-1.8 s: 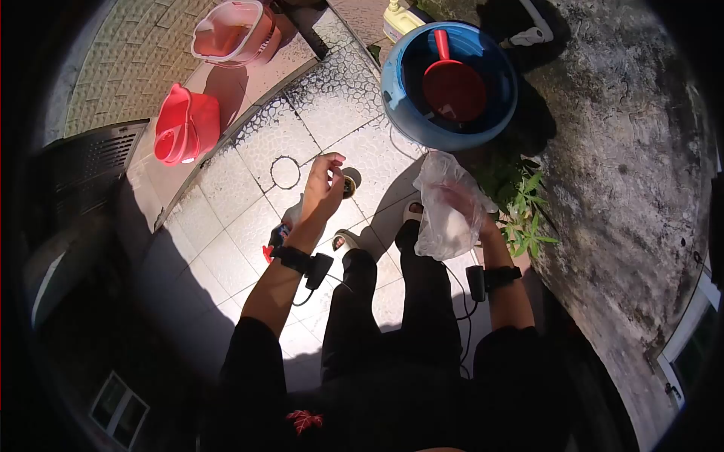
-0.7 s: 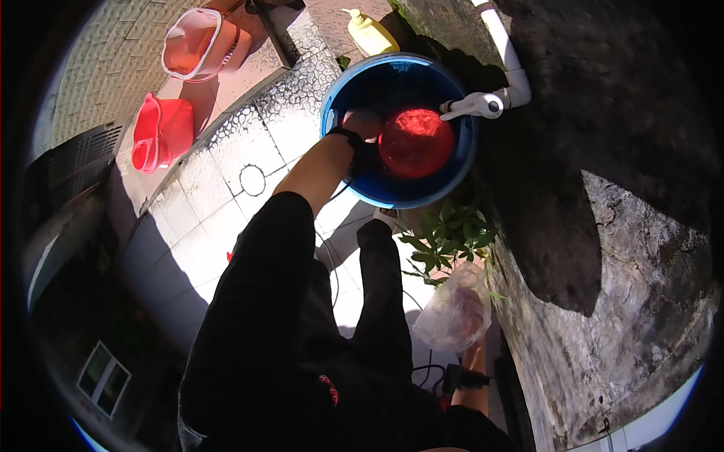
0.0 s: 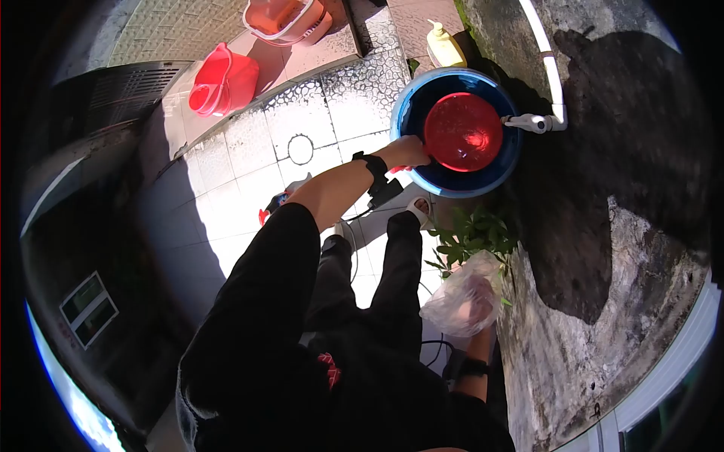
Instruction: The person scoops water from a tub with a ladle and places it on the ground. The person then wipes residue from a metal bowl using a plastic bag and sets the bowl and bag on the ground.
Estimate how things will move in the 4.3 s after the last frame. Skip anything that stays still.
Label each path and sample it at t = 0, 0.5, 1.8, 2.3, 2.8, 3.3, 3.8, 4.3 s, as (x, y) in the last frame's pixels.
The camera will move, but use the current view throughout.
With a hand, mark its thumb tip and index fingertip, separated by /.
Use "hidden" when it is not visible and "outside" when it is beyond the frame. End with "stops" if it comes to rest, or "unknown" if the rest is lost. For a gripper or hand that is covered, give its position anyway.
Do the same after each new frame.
red plastic ladle: (463, 132) (372, 133) (293, 163) (288, 177) stops
clear plastic bag: hidden (441, 286) (336, 165) (340, 155) (373, 170) (368, 179) (363, 192) (315, 205)
dirty metal bowl: (357, 176) (357, 176) (357, 176) (357, 176) (357, 176) (357, 176) (351, 175) (299, 200)
left hand: (426, 162)/(415, 164) (341, 179)/(335, 183) (302, 183)/(302, 184) (277, 231)/(269, 230) (276, 219)/(272, 215) (273, 227)/(267, 227) (271, 223)/(273, 221) (273, 224)/(275, 221)

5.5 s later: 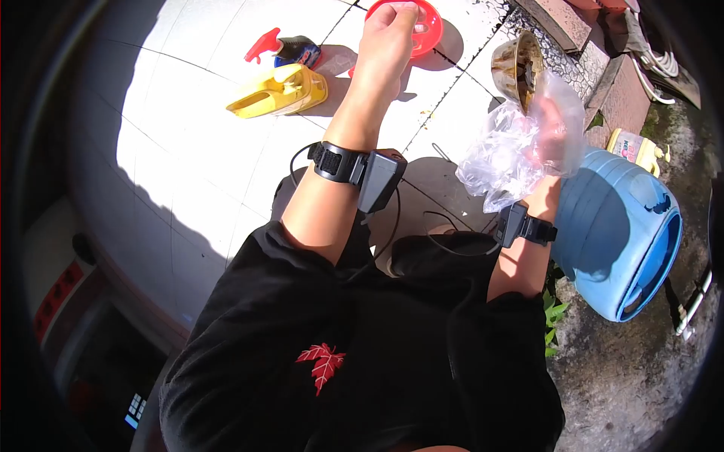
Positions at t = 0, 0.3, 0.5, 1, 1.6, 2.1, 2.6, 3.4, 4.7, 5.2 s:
clear plastic bag: (518, 147) (525, 151) (533, 130) (522, 91) (513, 96) (517, 91) (522, 83) (525, 103) (517, 87) (506, 83)
dirty metal bowl: (518, 69) (541, 76) (574, 78) (559, 64) (510, 61) (504, 52) (519, 62) (542, 81) (516, 82) (520, 94)
left hand: (410, 7)/(424, 15) (453, 39)/(458, 54) (487, 104)/(494, 121) (501, 69)/(495, 64) (494, 56)/(489, 49) (470, 63)/(467, 53) (503, 68)/(504, 50) (505, 76)/(502, 53) (499, 59)/(513, 52) (492, 73)/(502, 62)
right hand: (532, 112)/(538, 93) (539, 124)/(540, 111) (557, 120)/(560, 111) (550, 105)/(551, 105) (512, 110)/(526, 99) (515, 88)/(534, 69) (489, 82)/(506, 56) (539, 128)/(550, 111) (494, 109)/(508, 87) (497, 106)/(493, 91)

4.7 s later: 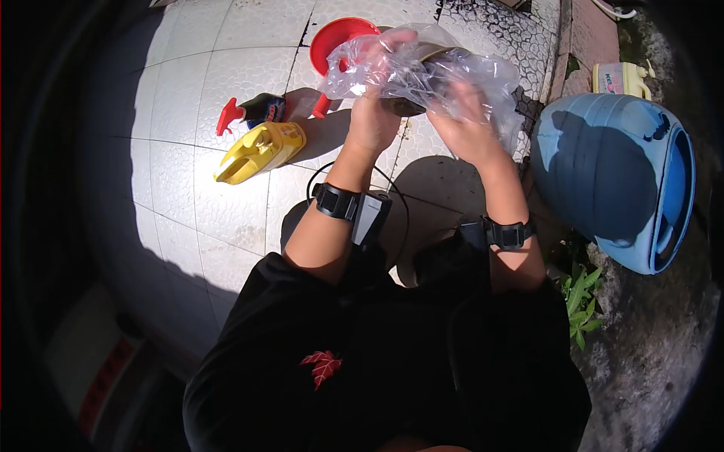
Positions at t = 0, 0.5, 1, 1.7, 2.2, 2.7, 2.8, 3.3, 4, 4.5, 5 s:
clear plastic bag: (436, 75) (424, 75) (454, 65) (424, 84) (405, 75) (392, 79) (400, 70) (401, 74) (445, 95) (406, 83) (388, 84)
dirty metal bowl: (416, 75) (428, 83) (423, 88) (411, 79) (382, 76) (377, 80) (378, 73) (374, 73) (394, 65) (415, 85) (380, 88)
left hand: (392, 60)/(410, 42) (404, 73)/(413, 56) (374, 64)/(401, 44) (367, 83)/(385, 44) (338, 84)/(368, 38) (340, 71)/(364, 43) (329, 65)/(361, 41) (319, 73)/(353, 47) (314, 82)/(341, 40) (358, 158)/(338, 78) (377, 125)/(329, 70)
right hand: (428, 105)/(433, 77) (420, 104)/(417, 89) (452, 74)/(448, 61) (510, 107)/(531, 79) (414, 114)/(416, 82) (397, 115)/(390, 94) (402, 101)/(397, 87) (409, 108)/(403, 88) (442, 150)/(462, 127) (503, 125)/(482, 93) (437, 103)/(447, 76)

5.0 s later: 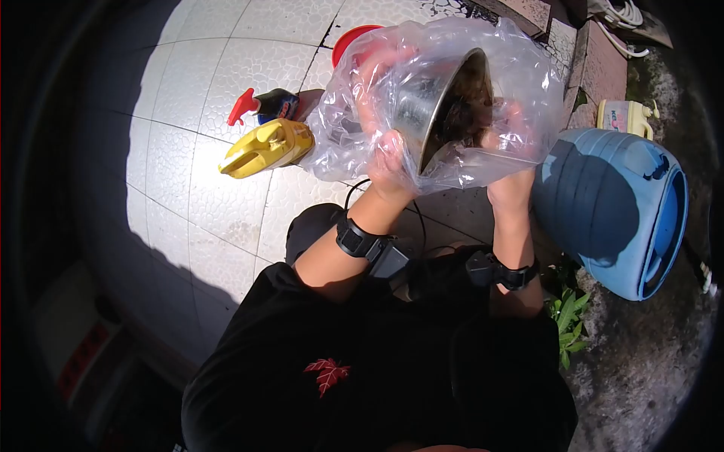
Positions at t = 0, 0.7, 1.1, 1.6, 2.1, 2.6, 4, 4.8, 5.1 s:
clear plastic bag: (441, 104) (443, 82) (457, 84) (457, 78) (457, 79) (471, 89) (461, 85) (468, 85) (481, 91)
dirty metal bowl: (443, 108) (448, 92) (446, 94) (440, 82) (456, 97) (470, 117) (466, 104) (471, 95) (475, 80)
left hand: (436, 144)/(393, 79) (397, 72)/(427, 56) (407, 67)/(440, 63) (385, 68)/(428, 55) (418, 80)/(445, 55) (438, 92)/(473, 76) (427, 84)/(443, 78) (430, 65)/(473, 80) (404, 55)/(471, 65)
right hand: (477, 129)/(490, 105) (478, 100)/(470, 89) (477, 99)/(477, 90) (486, 96)/(473, 91) (479, 99)/(484, 81) (478, 110)/(492, 82) (467, 106)/(460, 100) (484, 103)/(474, 101) (495, 100)/(485, 89)

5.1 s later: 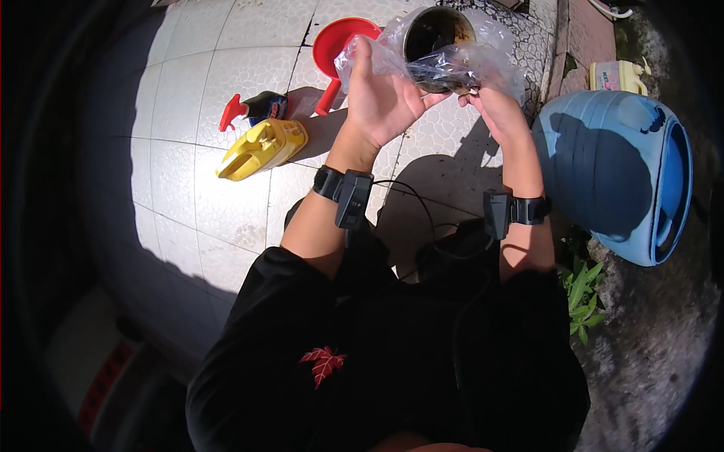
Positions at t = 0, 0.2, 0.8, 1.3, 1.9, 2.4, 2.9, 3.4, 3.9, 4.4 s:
clear plastic bag: (447, 59) (449, 52) (444, 57) (449, 61) (437, 50) (442, 49) (434, 50) (413, 51) (412, 66) (416, 71)
dirty metal bowl: (439, 49) (416, 43) (417, 46) (434, 71) (437, 66) (427, 61) (424, 78) (464, 71) (491, 62) (483, 56)
left hand: (359, 36)/(431, 35) (344, 39)/(408, 26) (360, 47)/(410, 36) (386, 52)/(434, 47) (403, 53)/(431, 44) (379, 46)/(423, 38) (394, 56)/(423, 50) (414, 64)/(420, 51) (435, 78)/(414, 46) (472, 113)/(407, 23)
right hand: (465, 67)/(454, 57) (457, 62)/(462, 50) (451, 68)/(453, 47) (455, 51)/(456, 45) (428, 86)/(429, 56) (427, 92)/(419, 63) (414, 94)/(412, 62) (443, 75)/(448, 51) (501, 50)/(483, 34) (504, 61)/(480, 38)

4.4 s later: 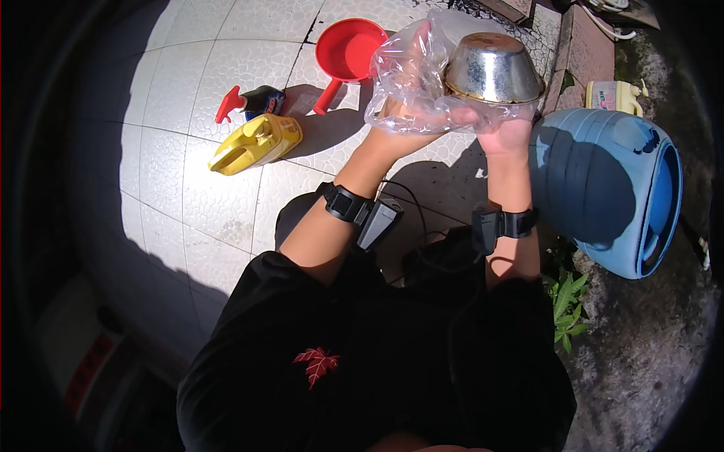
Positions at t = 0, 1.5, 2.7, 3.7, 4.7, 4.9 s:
clear plastic bag: (428, 79) (476, 74) (478, 74) (470, 66) (467, 65) (484, 77)
dirty metal bowl: (493, 70) (432, 77) (425, 80) (438, 92) (448, 87) (446, 87)
left hand: (480, 125)/(424, 31) (388, 64)/(438, 59) (374, 66)/(417, 49) (394, 67)/(428, 52) (403, 61)/(434, 51) (398, 56)/(442, 57)
right hand: (513, 77)/(492, 53) (434, 114)/(423, 86) (452, 109)/(456, 78) (452, 112)/(460, 87) (461, 102)/(466, 84) (470, 92)/(472, 78)

